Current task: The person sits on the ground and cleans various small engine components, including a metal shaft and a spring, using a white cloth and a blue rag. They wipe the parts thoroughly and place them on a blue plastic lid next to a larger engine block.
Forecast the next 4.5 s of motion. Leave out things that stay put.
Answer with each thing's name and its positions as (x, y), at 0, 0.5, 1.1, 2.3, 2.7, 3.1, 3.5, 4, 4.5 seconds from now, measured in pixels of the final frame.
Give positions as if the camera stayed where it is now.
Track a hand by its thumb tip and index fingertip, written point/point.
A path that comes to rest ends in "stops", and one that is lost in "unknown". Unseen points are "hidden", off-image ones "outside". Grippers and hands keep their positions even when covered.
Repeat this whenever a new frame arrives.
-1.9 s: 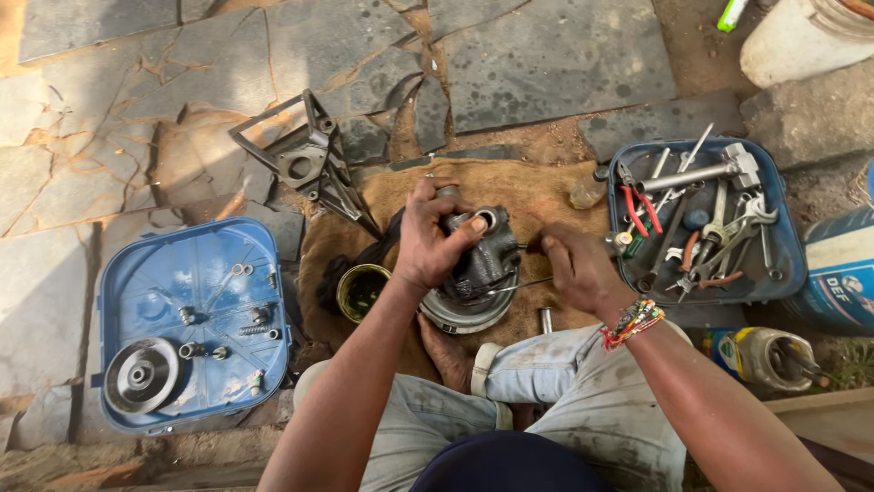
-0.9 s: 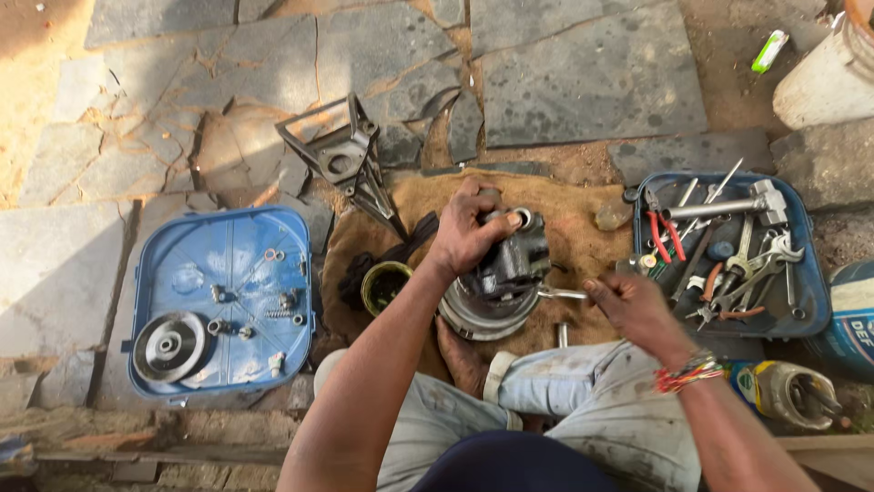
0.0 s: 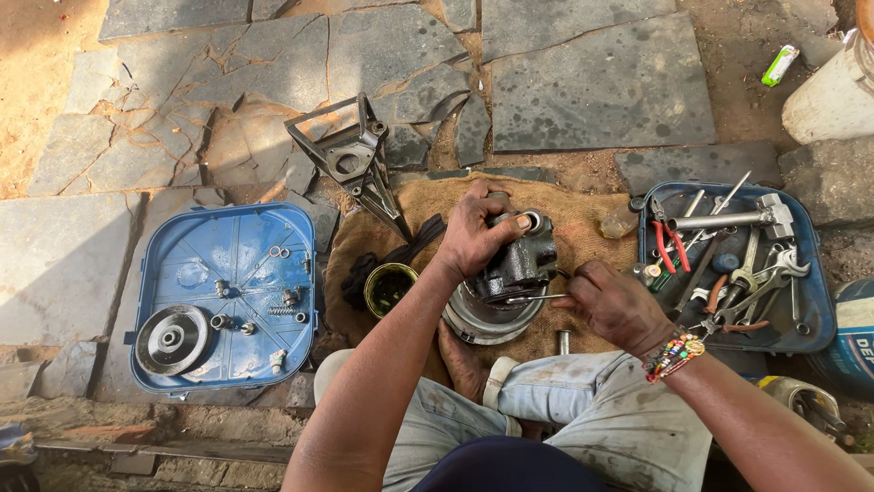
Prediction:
dark metal pump housing: (518, 254) (518, 256) (518, 252) (513, 258) (533, 273) (542, 275) (536, 272) stops
silver open-ended wrench: (541, 298) (547, 297) (548, 282) (544, 296) (564, 319) (558, 326) (570, 315) (571, 310) (576, 306)
left hand: (524, 228)/(512, 219) (523, 232)/(512, 223) (521, 231)/(503, 217) (508, 228)/(509, 221) (545, 260)/(546, 240) (543, 242)/(536, 244) (523, 239)/(526, 238) (524, 237)/(520, 241) (525, 238)/(521, 244)
right hand: (558, 307)/(574, 293) (577, 273)/(586, 285) (584, 246)/(581, 257) (566, 287)/(581, 294) (573, 309)/(583, 319) (589, 307)/(606, 325) (596, 280)/(616, 291) (597, 268)/(611, 280) (607, 249)/(611, 252)

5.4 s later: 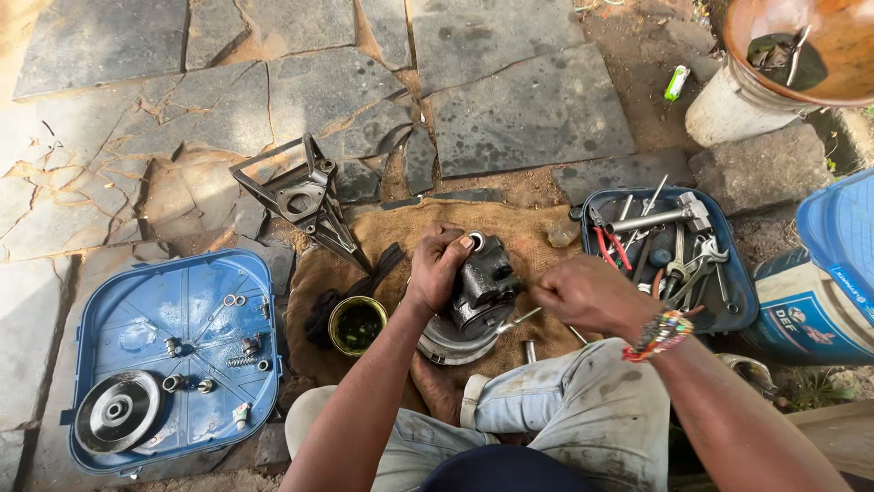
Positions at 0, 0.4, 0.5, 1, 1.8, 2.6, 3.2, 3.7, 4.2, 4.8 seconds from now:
dark metal pump housing: (481, 277) (467, 285) (471, 294) (490, 276) (483, 260) (481, 270) stops
silver open-ended wrench: (523, 318) (693, 455) outside hidden hidden hidden hidden hidden hidden hidden
left hand: (468, 245)/(468, 247) (447, 258)/(453, 255) (451, 253)/(456, 252) (470, 241)/(467, 247) (447, 204)/(462, 203) (438, 265)/(428, 256) (439, 292)/(420, 273) (438, 294)/(424, 276) (440, 294)/(422, 273) (429, 309)/(410, 281)
right hand: (539, 291)/(567, 299) (709, 485)/(706, 491) outside outside (455, 309)/(510, 240) (505, 292)/(491, 231) (505, 299)/(468, 236) (505, 305)/(483, 230) (513, 296)/(498, 228) (584, 290)/(580, 257)

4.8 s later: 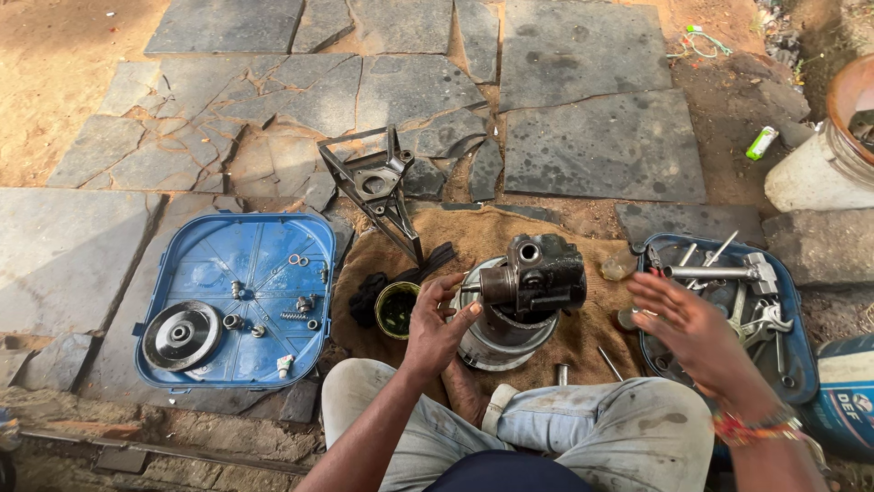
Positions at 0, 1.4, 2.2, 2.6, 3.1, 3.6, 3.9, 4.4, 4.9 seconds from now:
dark metal pump housing: (535, 276) (534, 281) (526, 285) (532, 299) (536, 298) (537, 295) (533, 296) (542, 287) (541, 305)
left hand: (480, 306)/(463, 276) (482, 353)/(473, 317) (495, 308)/(478, 273) (498, 323)/(485, 277) (493, 325)/(478, 280) (476, 324)/(474, 279) (474, 324)/(470, 280) (499, 321)/(487, 274) (491, 329)/(490, 280)
right hand: (642, 316)/(640, 281) outside (547, 321)/(556, 239) (548, 327)/(562, 263) (543, 333)/(568, 261) (552, 329)/(565, 260) (557, 327)/(554, 260) (555, 321)/(560, 259) (553, 364)/(567, 271)

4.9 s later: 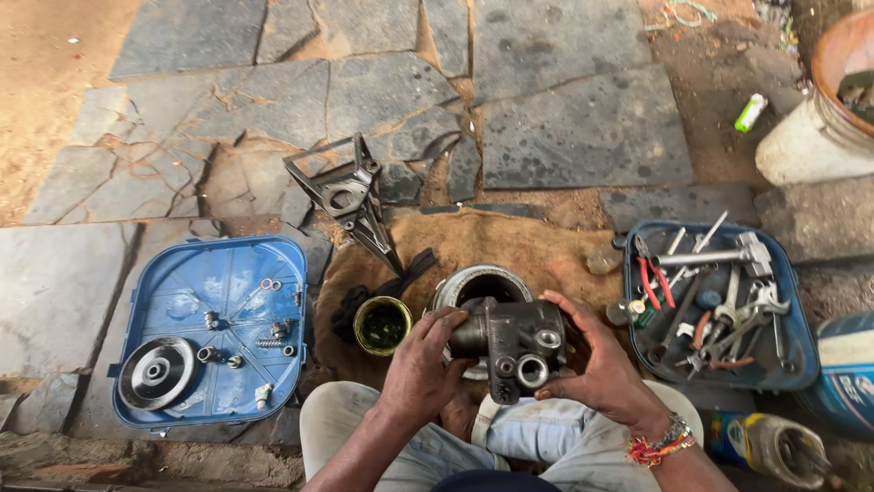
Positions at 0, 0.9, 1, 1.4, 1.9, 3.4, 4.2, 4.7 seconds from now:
dark metal pump housing: (512, 344) (520, 348) (519, 347) (520, 338) (517, 334) (508, 321) (518, 325) (544, 310)
left hand: (468, 365)/(462, 313) (466, 356)/(475, 302) (469, 351)/(480, 294) (469, 352)/(469, 322) (490, 374)/(480, 335) (500, 356)/(467, 305) (494, 356)/(465, 301) (281, 369)/(277, 367)
right hand: (533, 403)/(545, 296) (525, 411)/(551, 304) (523, 411)/(551, 310) (524, 396)/(554, 319) (523, 372)/(556, 319) (536, 370)/(556, 315) (526, 364)/(555, 301) (550, 371)/(573, 309)

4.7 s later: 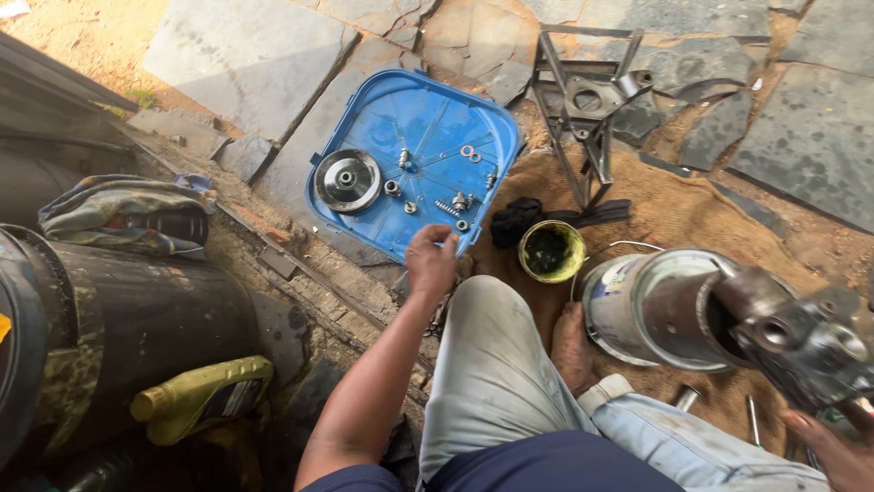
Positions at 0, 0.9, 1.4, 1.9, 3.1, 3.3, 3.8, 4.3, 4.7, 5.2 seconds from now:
dark metal pump housing: (799, 348) (819, 352) (828, 354) (803, 341) (812, 345) stops
small metal plug with a pin: (410, 208) (410, 208) (410, 208) (410, 208) (499, 275) (571, 352) (621, 394) (684, 369) outside outside
left hand: (456, 235)/(450, 230) (394, 204)/(391, 203) (469, 214)/(468, 206) (383, 203)/(380, 201) (478, 275)/(479, 268) (542, 352)/(546, 343) (543, 394)/(549, 366) (383, 421)/(368, 413) (455, 342)/(451, 325) outside

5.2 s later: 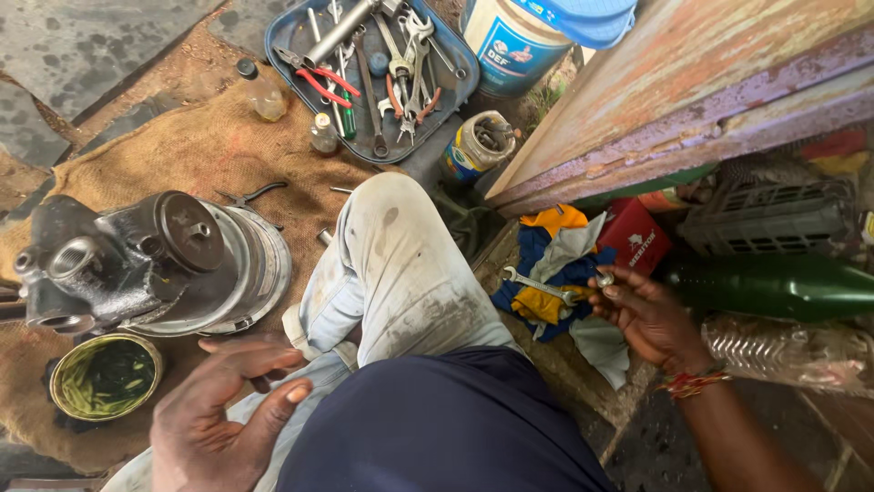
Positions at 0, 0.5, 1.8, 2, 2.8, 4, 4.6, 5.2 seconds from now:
small metal plug with a pin: (602, 282) (588, 250) (276, 344) (210, 375) (189, 416) (237, 384) (233, 378) (237, 385)
small white cloth: (568, 249) (568, 249) (265, 317) (244, 322) (243, 348) (253, 318) (249, 319) (261, 330)
left hand: (301, 386)/(286, 360) (307, 398)/(289, 369) (237, 414)/(202, 382) (210, 402)/(184, 386) (189, 436)/(138, 411) (219, 401)/(204, 387) (216, 393)/(198, 385) (213, 389)/(200, 383)
right hand: (610, 288)/(598, 271) (585, 263)/(586, 245) (294, 337)/(275, 354) (241, 383)/(213, 358) (213, 433)/(200, 378) (259, 387)/(261, 378) (264, 382)/(248, 362) (263, 387)/(244, 362)

